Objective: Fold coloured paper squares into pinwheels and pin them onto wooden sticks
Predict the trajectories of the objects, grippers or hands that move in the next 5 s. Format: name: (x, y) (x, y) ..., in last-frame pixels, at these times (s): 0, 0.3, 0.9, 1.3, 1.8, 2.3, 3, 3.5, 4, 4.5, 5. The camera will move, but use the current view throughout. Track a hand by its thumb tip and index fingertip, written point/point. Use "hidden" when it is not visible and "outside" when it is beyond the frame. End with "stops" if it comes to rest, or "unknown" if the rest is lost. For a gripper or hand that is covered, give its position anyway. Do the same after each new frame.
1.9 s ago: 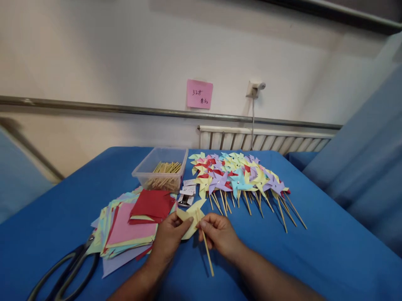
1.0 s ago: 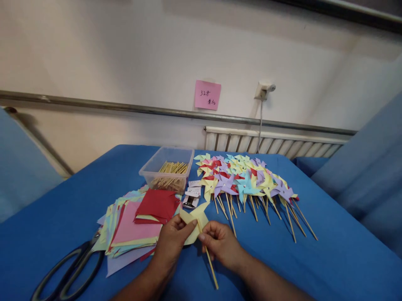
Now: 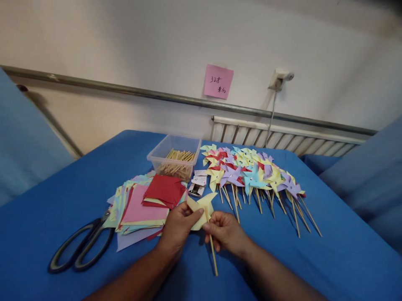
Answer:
right hand: (203, 224)/(210, 228) (205, 224)/(207, 228) (201, 230)/(200, 239) (200, 230)/(202, 236) (200, 230)/(204, 238) (200, 229)/(205, 236) stops

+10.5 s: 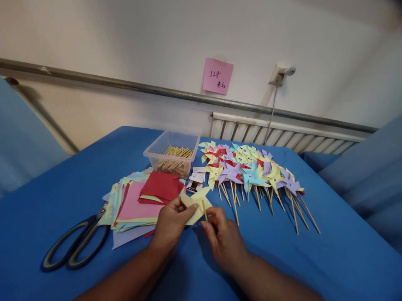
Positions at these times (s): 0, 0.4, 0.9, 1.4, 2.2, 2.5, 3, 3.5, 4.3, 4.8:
right hand: (205, 224)/(205, 214) (208, 223)/(204, 209) (205, 217)/(201, 213) (207, 213)/(203, 214) (208, 216)/(203, 213) (206, 219)/(203, 214) (206, 219)/(202, 213) (206, 221)/(202, 215) (209, 220)/(200, 211) (209, 219)/(201, 210)

